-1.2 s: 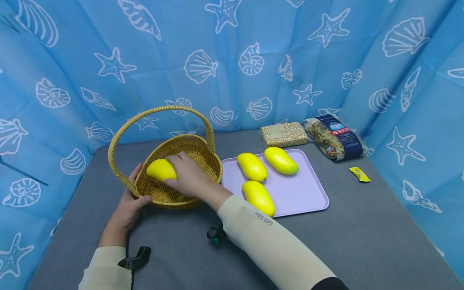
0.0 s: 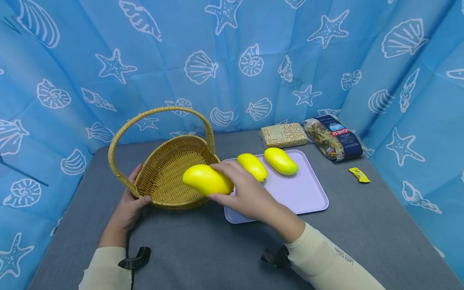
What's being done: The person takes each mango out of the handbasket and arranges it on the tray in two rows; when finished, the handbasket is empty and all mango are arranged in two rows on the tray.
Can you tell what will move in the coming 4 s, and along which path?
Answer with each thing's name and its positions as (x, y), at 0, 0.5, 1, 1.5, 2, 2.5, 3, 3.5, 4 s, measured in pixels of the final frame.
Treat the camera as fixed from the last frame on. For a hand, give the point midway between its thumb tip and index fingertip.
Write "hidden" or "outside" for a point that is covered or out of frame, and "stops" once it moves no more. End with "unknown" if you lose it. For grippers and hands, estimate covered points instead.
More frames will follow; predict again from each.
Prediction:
yellow mango: (207, 180) (240, 180) (280, 176) (293, 182) (296, 188) (296, 189) (296, 190) stops
right hand: (215, 182) (248, 182) (287, 177) (299, 181) (302, 187) (303, 188) (305, 191) (306, 191) (310, 190)

